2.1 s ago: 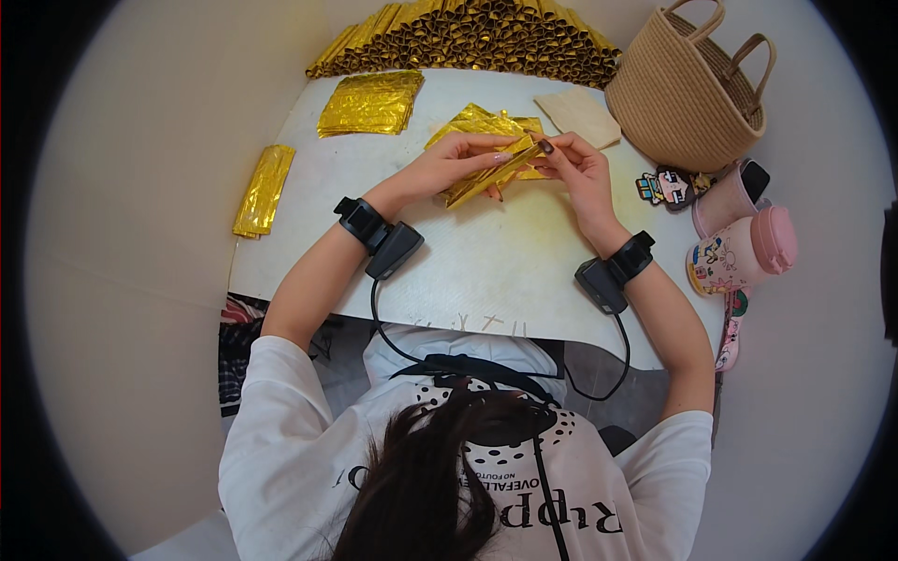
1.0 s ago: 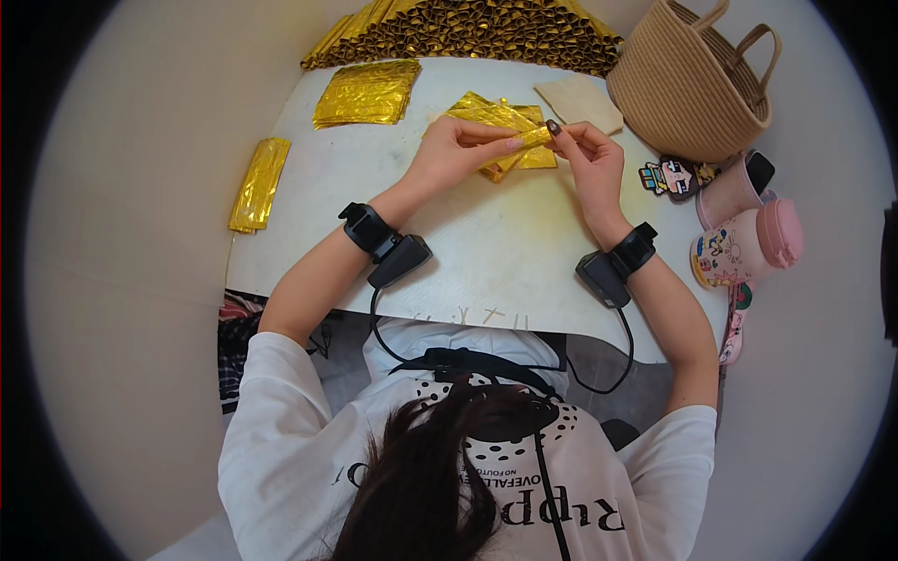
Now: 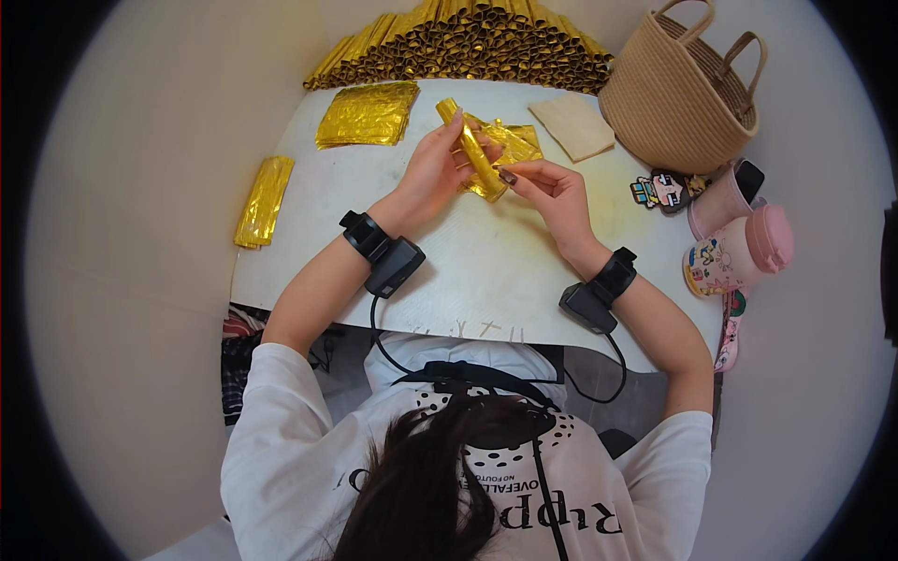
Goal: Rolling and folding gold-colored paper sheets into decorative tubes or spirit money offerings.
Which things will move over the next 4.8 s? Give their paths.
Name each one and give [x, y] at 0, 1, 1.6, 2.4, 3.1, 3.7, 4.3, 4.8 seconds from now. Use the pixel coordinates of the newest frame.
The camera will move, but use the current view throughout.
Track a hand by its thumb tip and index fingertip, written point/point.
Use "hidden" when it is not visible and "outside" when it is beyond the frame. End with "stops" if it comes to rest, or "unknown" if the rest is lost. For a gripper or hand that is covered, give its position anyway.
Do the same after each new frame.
gold foil paper sheet: [473, 147] [497, 193] [495, 202] [488, 193] [492, 206] [479, 203] [469, 207] [484, 197]
left hand: [454, 112]/[483, 123] [517, 172]/[510, 198] [517, 175]/[512, 207] [515, 197]/[510, 208] [508, 229]/[501, 228] [499, 191]/[478, 223] [494, 192]/[473, 222] [511, 184]/[512, 209]
right hand: [514, 177]/[509, 164] [529, 164]/[524, 142] [530, 164]/[523, 144] [528, 177]/[521, 162] [540, 188]/[521, 185] [533, 188]/[512, 170] [528, 189]/[507, 166] [539, 179]/[531, 171]

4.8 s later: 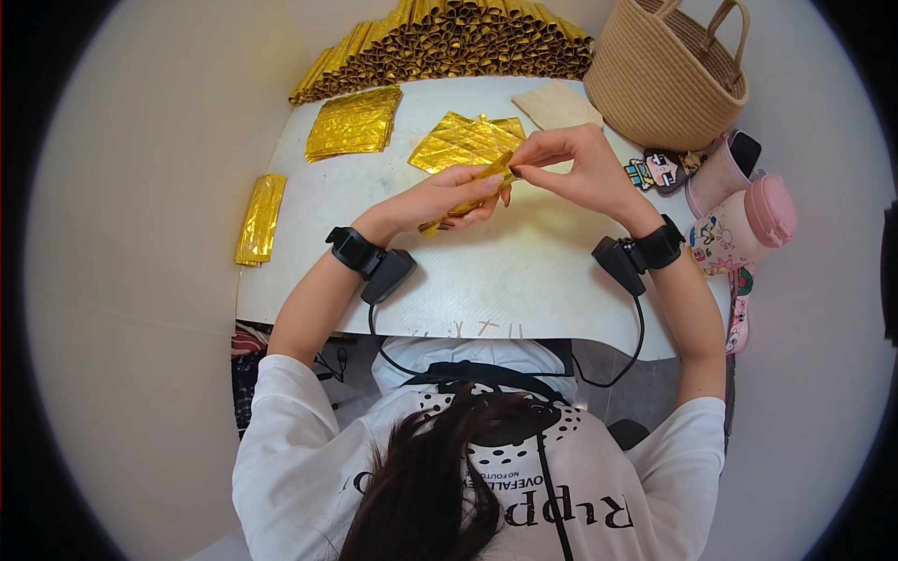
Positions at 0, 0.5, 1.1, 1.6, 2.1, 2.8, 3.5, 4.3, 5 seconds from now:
gold foil paper sheet: [471, 195] [473, 195] [473, 213] [470, 222] [467, 229] [477, 174] outside outside hidden
left hand: [497, 179]/[502, 204] [489, 165]/[502, 204] [496, 188]/[494, 231] [502, 201]/[495, 241] [502, 209]/[490, 252] [487, 155]/[486, 190] [455, 121]/[490, 143] [474, 125]/[505, 154] [473, 129]/[504, 154]
right hand: [524, 171]/[516, 164] [525, 164]/[506, 146] [524, 197]/[507, 187] [520, 212]/[515, 201] [521, 217]/[513, 207] [530, 165]/[507, 137] outside outside outside/[462, 8]

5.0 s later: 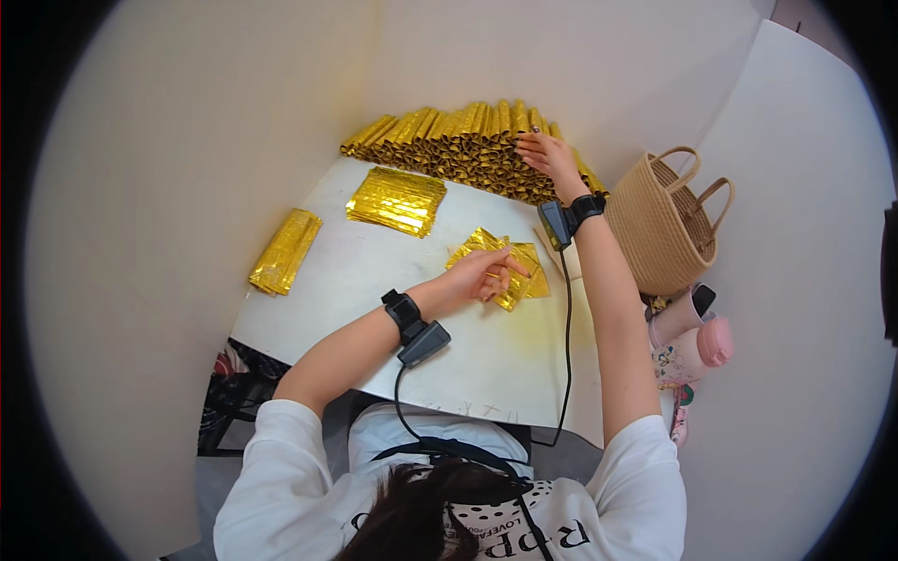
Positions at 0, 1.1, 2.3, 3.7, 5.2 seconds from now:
gold foil paper sheet: [491, 259] [490, 268] [512, 215] [486, 272] [491, 289]
left hand: [507, 248]/[524, 275] [455, 197]/[461, 229] [461, 192]/[482, 195] [464, 229]/[460, 229] [499, 260]/[496, 262]
right hand: [538, 130]/[521, 136] [502, 277]/[484, 235] [523, 244]/[522, 230] [528, 266]/[519, 253] [513, 273]/[524, 243]

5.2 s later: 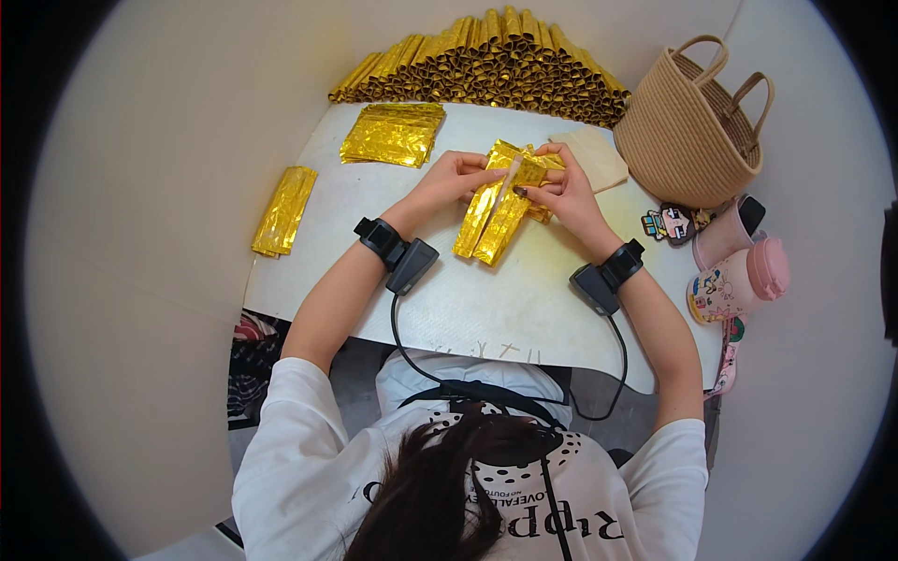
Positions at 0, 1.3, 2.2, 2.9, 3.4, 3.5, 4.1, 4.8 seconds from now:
gold foil paper sheet: [495, 210] [491, 222] [500, 220] [504, 194] [509, 190] [507, 180] [521, 167] [515, 170]
left hand: [506, 177]/[506, 180] [492, 161]/[496, 160] [487, 175]/[505, 171] [476, 161]/[494, 146] [478, 163]/[493, 145] [474, 157]/[490, 138] [482, 159]/[488, 131] [474, 147]/[479, 132]
right hand: [526, 190]/[535, 155] [530, 185]/[519, 175] [529, 289]/[495, 260] [528, 235]/[519, 235] [528, 239]/[521, 236] [527, 226]/[521, 221] [560, 186]/[579, 172] [559, 185]/[562, 164]

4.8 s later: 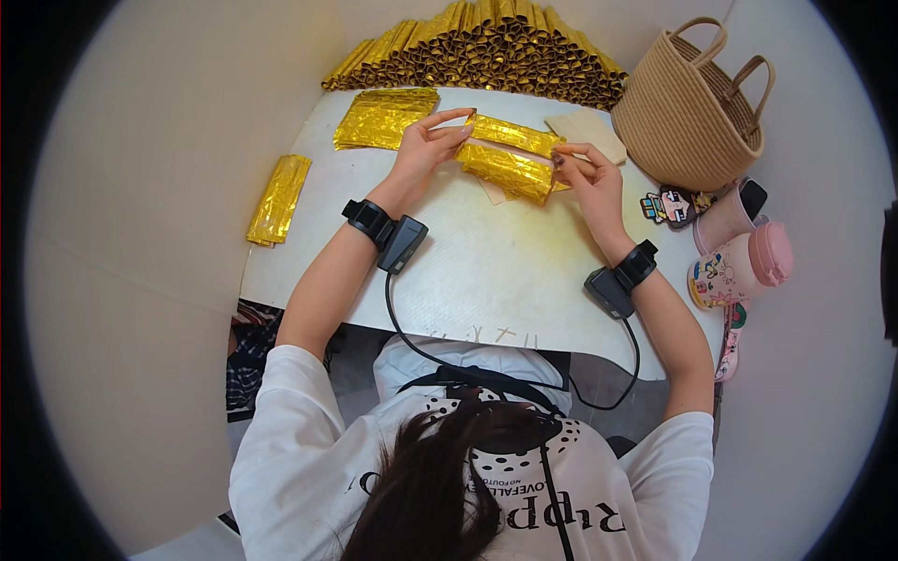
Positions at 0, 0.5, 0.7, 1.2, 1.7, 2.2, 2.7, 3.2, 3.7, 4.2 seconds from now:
left hand: [468, 129]/[473, 114] [469, 140]/[476, 126] [466, 143]/[474, 135] [471, 147]/[470, 144] [475, 146]/[483, 130] [475, 158]/[484, 149] [475, 159]/[480, 150] [486, 167]/[496, 147] [502, 174]/[504, 167] [482, 150]/[495, 151]
right hand: [555, 167]/[559, 145] [560, 164]/[553, 151] [564, 165]/[555, 154] [556, 169]/[549, 162] [553, 170]/[549, 155] [553, 171]/[546, 162] [547, 173]/[543, 165] [551, 166]/[544, 154] [547, 171]/[539, 159] [547, 177]/[540, 164]

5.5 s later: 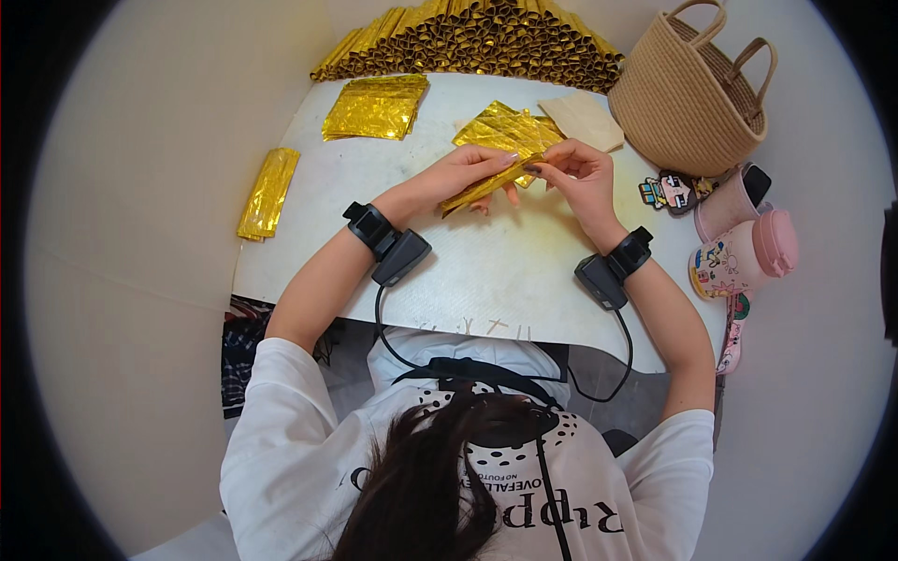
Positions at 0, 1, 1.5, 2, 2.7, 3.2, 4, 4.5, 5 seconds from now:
gold foil paper sheet: [492, 182] [490, 179] [491, 180] [496, 174] [517, 148] [514, 151] [505, 133] [487, 141] [484, 141]
left hand: [513, 155]/[527, 176] [506, 145]/[521, 165] [507, 147]/[524, 161] [517, 156]/[531, 157] [519, 153]/[510, 140] [509, 156]/[505, 150] [460, 116]/[471, 108] [456, 113]/[466, 109] [454, 111]/[465, 108]
right hand: [535, 167]/[541, 158] [543, 155]/[536, 146] [546, 150]/[536, 146] [542, 151]/[535, 148] [562, 140]/[561, 142] [549, 144]/[547, 136] [534, 154]/[538, 120] [469, 455]/[455, 521] [542, 487]/[541, 545]

